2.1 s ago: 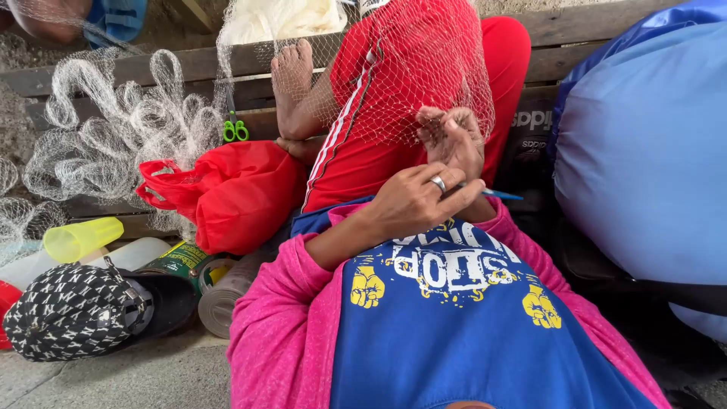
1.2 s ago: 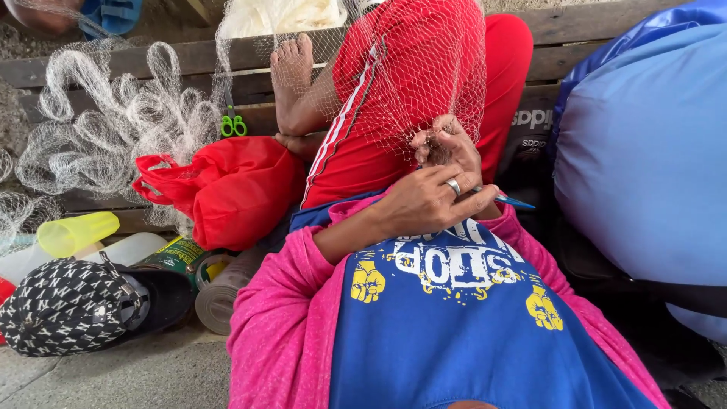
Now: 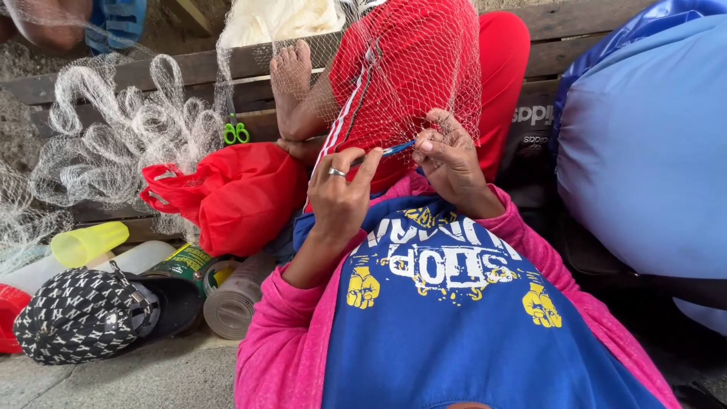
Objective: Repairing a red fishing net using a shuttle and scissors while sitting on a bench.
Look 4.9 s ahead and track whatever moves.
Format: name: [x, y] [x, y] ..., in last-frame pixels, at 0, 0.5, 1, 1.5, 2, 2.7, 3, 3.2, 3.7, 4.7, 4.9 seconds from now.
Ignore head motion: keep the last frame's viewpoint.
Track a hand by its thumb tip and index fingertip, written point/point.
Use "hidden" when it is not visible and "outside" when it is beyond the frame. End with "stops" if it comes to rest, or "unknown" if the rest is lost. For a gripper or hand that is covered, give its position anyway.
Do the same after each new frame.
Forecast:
blue netting shuttle: [384, 152] [384, 147] [418, 149] [439, 132] [482, 146] [370, 132] [370, 136] [367, 137] [392, 146] [449, 190] [454, 179]
white mesh fishing net: [409, 74] [414, 69] [416, 67] [414, 66] [421, 64] [413, 66] [412, 64] [410, 66] [411, 66] [422, 78] [416, 77]
left hand: [364, 159]/[380, 151] [375, 146]/[384, 142] [404, 148]/[411, 146] [440, 145]/[437, 136] [435, 119]/[424, 118] [386, 127]/[389, 128] [382, 130]/[385, 137] [381, 131]/[386, 138] [389, 144]/[397, 142] [496, 248]/[494, 243] [508, 236]/[510, 232]
right hand: [422, 149]/[430, 118] [415, 153]/[419, 117] [409, 156]/[415, 113] [406, 150]/[420, 104] [425, 109]/[436, 115] [413, 135]/[409, 101] [409, 137]/[413, 101] [409, 136]/[417, 99] [413, 139]/[409, 109] [422, 160]/[422, 124] [417, 156]/[417, 122]

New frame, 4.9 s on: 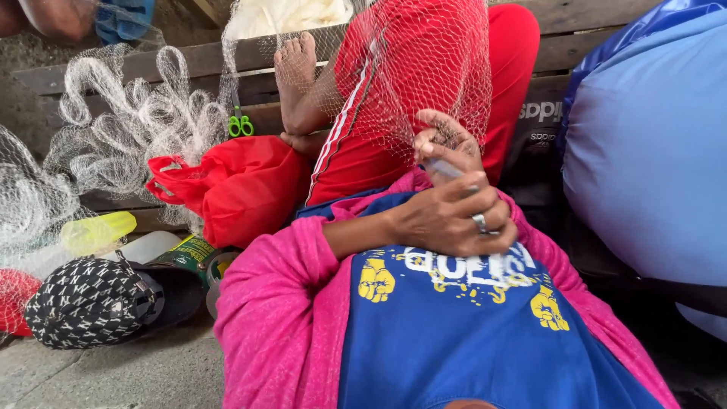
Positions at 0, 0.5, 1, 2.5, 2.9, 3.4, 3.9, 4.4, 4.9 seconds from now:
blue netting shuttle: [454, 175] [400, 189] [422, 185] [439, 167] [447, 162] [454, 138] [449, 122] [430, 109] [434, 108]
green-handled scissors: [239, 118] [239, 118] [239, 118] [239, 118] [239, 118] [239, 118] [243, 121] [242, 105] [285, 129]
white mesh fishing net: [420, 70] [416, 78] [421, 71] [415, 50] [394, 50] stops
left hand: [508, 235]/[510, 231] [465, 222]/[470, 225] [480, 232]/[481, 234] [462, 179]/[472, 172] [465, 157]/[473, 149] [413, 126]/[409, 125] [243, 127]/[236, 125] [250, 118]/[245, 108] [307, 152]/[295, 118]
right hand: [420, 151]/[421, 116] [411, 163]/[400, 131] [421, 129]/[424, 99] [476, 90]/[478, 76] [490, 102]/[502, 85] [432, 140]/[429, 112] [422, 104]/[423, 88] [406, 91]/[404, 82] [407, 91]/[403, 92]

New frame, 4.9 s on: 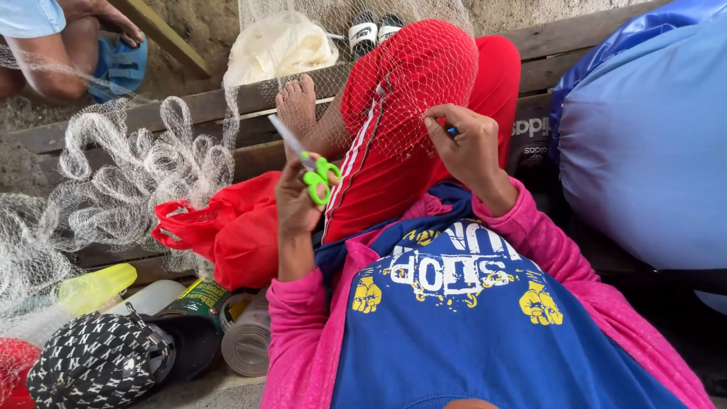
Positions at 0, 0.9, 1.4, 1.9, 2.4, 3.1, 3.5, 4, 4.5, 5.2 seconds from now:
blue netting shuttle: [452, 132] [468, 146] [483, 147] [488, 159] [489, 157] [513, 139] [511, 153] [481, 183] [455, 186] [427, 213]
green-handled scissors: [309, 164] [422, 179] [419, 181] [422, 180] [422, 175] [260, 140] [261, 151] [273, 155] stops
left hand: [328, 184]/[314, 153] [425, 199]/[426, 168] [408, 207]/[418, 175] [407, 200]/[420, 171] [416, 194]/[423, 166] [276, 152]/[259, 144] [264, 158]/[262, 154] [455, 198]/[463, 186] [438, 192]/[443, 183] [407, 204]/[417, 190]
right hand: [425, 119]/[422, 119] [447, 130]/[445, 136] [450, 133]/[448, 138] [456, 140]/[455, 146] [454, 139]/[452, 143] [490, 121]/[489, 116] [521, 115]/[504, 110] [483, 165]/[466, 144] [473, 177]/[465, 179] [474, 160]/[466, 164]

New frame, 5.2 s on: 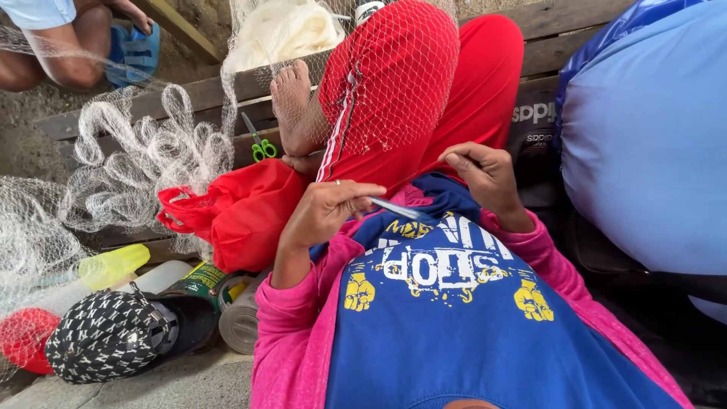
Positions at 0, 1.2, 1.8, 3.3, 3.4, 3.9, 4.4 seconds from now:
blue netting shuttle: [392, 208] [336, 140] [247, 177] [210, 183] [205, 187] [177, 160] [245, 124]
white mesh fishing net: [384, 73] [384, 73] [394, 87] [392, 94] [392, 93] [369, 95] [375, 97]
left hand: [372, 199]/[383, 185] [362, 156]/[337, 131] [263, 179]/[263, 181] [231, 179]/[229, 180] [226, 181]/[225, 182] [199, 158]/[201, 159] [262, 129]/[261, 130]
right hand: [447, 154]/[439, 158] [475, 91]/[452, 91] [582, 74]/[577, 69] [554, 110]/[540, 101] [549, 109]/[535, 101] [509, 102]/[492, 96] [468, 102]/[460, 97]

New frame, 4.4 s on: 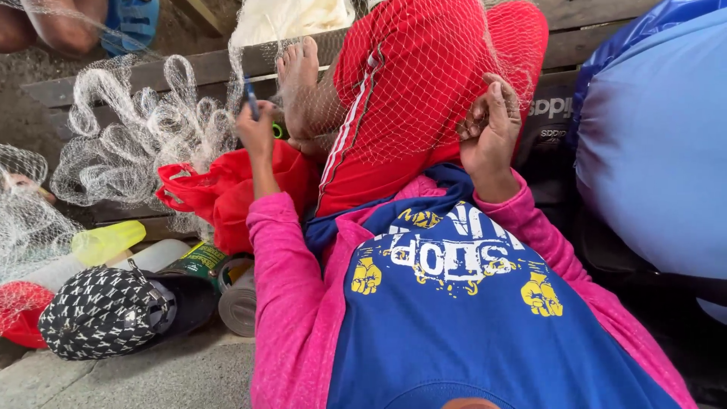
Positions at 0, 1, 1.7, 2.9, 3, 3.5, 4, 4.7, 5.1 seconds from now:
blue netting shuttle: [251, 100] [290, 171] [216, 176] [189, 151] [201, 139] [334, 158] [378, 173] [312, 152] [193, 133]
white mesh fishing net: [392, 77] [380, 84] [389, 89] [366, 92] [368, 93] [407, 104] [402, 102] [385, 99] [365, 85]
left hand: [269, 106]/[268, 107] [303, 172]/[298, 174] [231, 177]/[230, 178] [209, 144]/[209, 144] [221, 134]/[222, 133] [348, 152]/[346, 137] [388, 175]/[386, 156] [318, 152]/[324, 161] [215, 125]/[218, 130]
right hand: [494, 86]/[486, 80] [490, 20]/[467, 45] [541, 95]/[536, 92] [504, 120]/[496, 115] [498, 122]/[490, 117] [485, 124]/[475, 118] [464, 124]/[449, 120] [455, 122]/[445, 122] [448, 105]/[439, 97]

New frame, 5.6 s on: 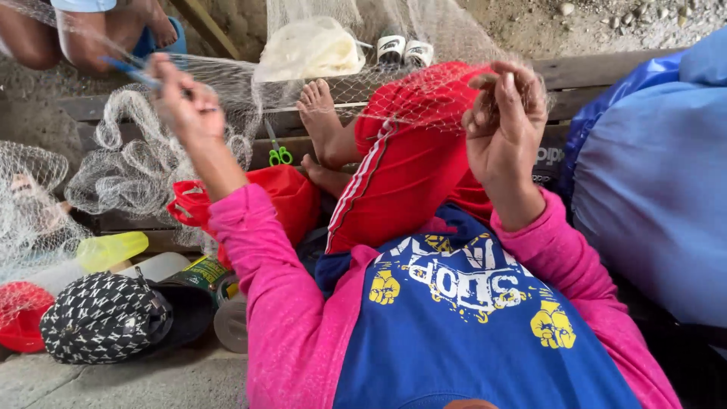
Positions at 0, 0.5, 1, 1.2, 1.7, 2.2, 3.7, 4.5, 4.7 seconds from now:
blue netting shuttle: [142, 76] [199, 64] [290, 93] [280, 88] [277, 85] [291, 103] [430, 129] [489, 179] [492, 177]
white mesh fishing net: [363, 85] [350, 41] [399, 90] [406, 93] [428, 97] [416, 92] [422, 43] [477, 93] [478, 99]
left hand: [162, 64]/[163, 58] [220, 58]/[221, 62] [304, 95]/[305, 93] [298, 92]/[297, 90] [292, 92]/[291, 91] [304, 100]/[309, 107] [432, 102]/[433, 104] [494, 159]/[493, 155] [494, 158]/[491, 155]
right hand: [506, 80]/[499, 72] [442, 43]/[440, 43] [471, 115]/[459, 101] [491, 127]/[482, 111] [525, 135]/[516, 119] [505, 127]/[494, 113] [520, 45]/[510, 46] [504, 132]/[501, 130] [511, 138]/[505, 139]

